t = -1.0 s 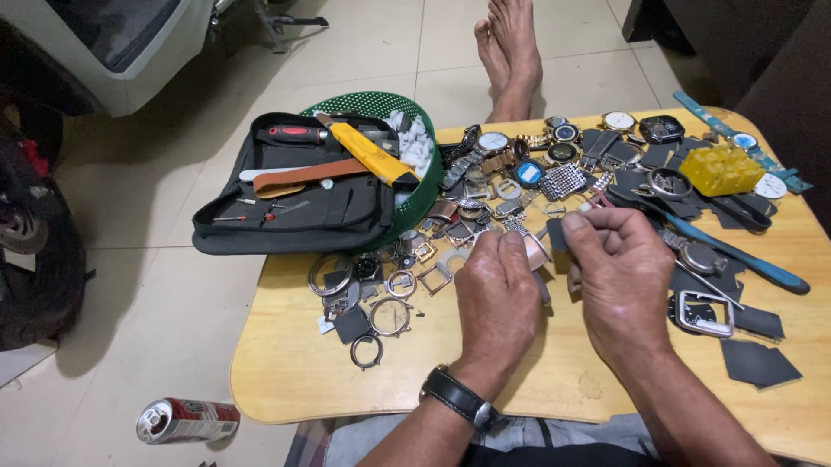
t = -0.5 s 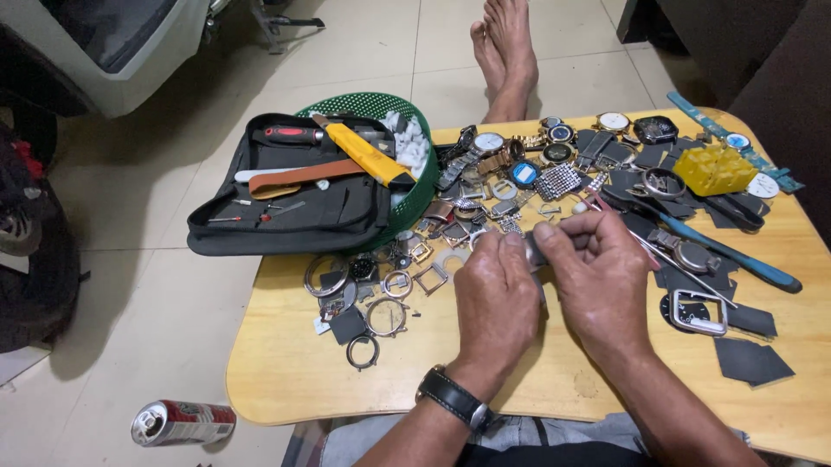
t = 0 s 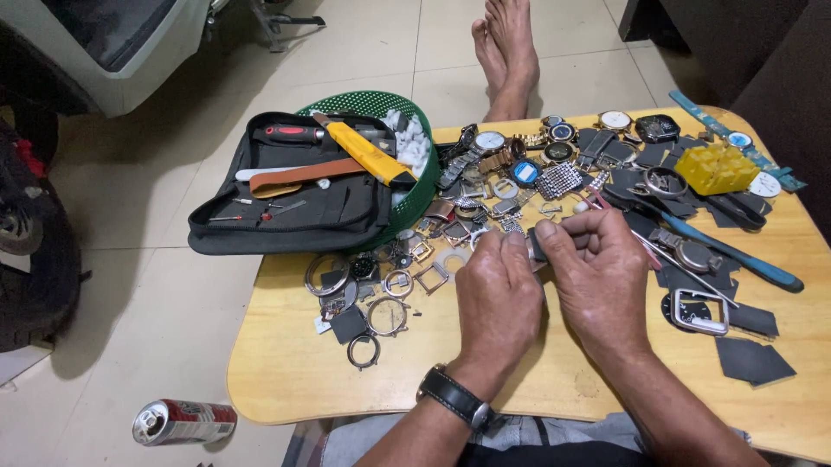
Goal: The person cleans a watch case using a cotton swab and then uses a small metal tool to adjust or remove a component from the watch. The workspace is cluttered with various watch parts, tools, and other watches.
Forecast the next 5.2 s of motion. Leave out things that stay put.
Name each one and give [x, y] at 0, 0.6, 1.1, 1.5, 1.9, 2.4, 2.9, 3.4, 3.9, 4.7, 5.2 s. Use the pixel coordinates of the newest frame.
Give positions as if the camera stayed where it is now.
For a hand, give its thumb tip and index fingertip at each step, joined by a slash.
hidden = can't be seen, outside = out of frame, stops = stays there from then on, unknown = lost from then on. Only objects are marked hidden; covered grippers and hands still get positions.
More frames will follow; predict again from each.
left hand: [506, 236]/[527, 255] [502, 232]/[523, 254] [506, 232]/[526, 246] [513, 242]/[531, 252] [526, 240]/[536, 253] [516, 239]/[530, 251] [519, 250]/[536, 257] [522, 247]/[541, 258] [529, 252]/[546, 268] [522, 249]/[542, 265] [520, 245]/[539, 262]
right hand: [544, 224]/[561, 226] [538, 231]/[558, 220] [546, 224]/[559, 210] [559, 225]/[558, 223] [563, 220]/[558, 221] [557, 222]/[564, 227] [552, 217]/[559, 227] [553, 220]/[560, 227] [552, 219]/[560, 225] [551, 233]/[561, 230] [557, 236]/[569, 232]

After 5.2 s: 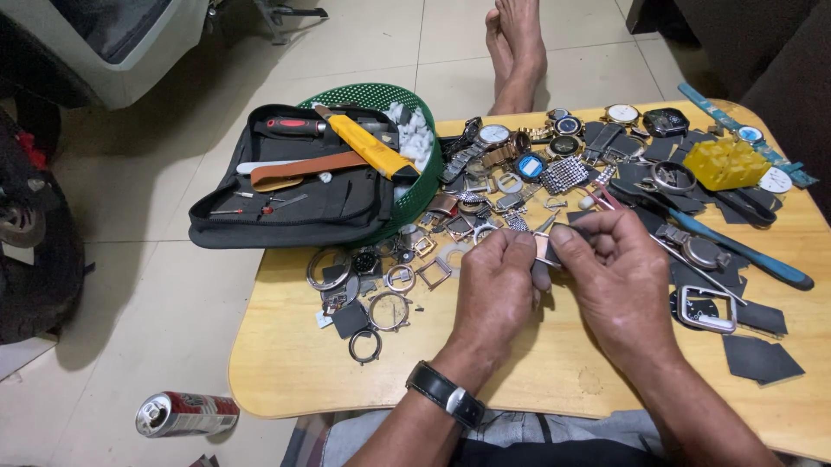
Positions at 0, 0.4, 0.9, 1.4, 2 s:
small dark sandpaper piece: [554, 246] [559, 237] [551, 233] [559, 242] [567, 230]
shiny rectangular metal watch part: [544, 250] [547, 253] [559, 268] [542, 253] [550, 250]
left hand: [523, 240]/[543, 257] [528, 239]/[543, 255] [549, 257]/[555, 270] [527, 244]/[538, 244] [529, 242]/[544, 249]

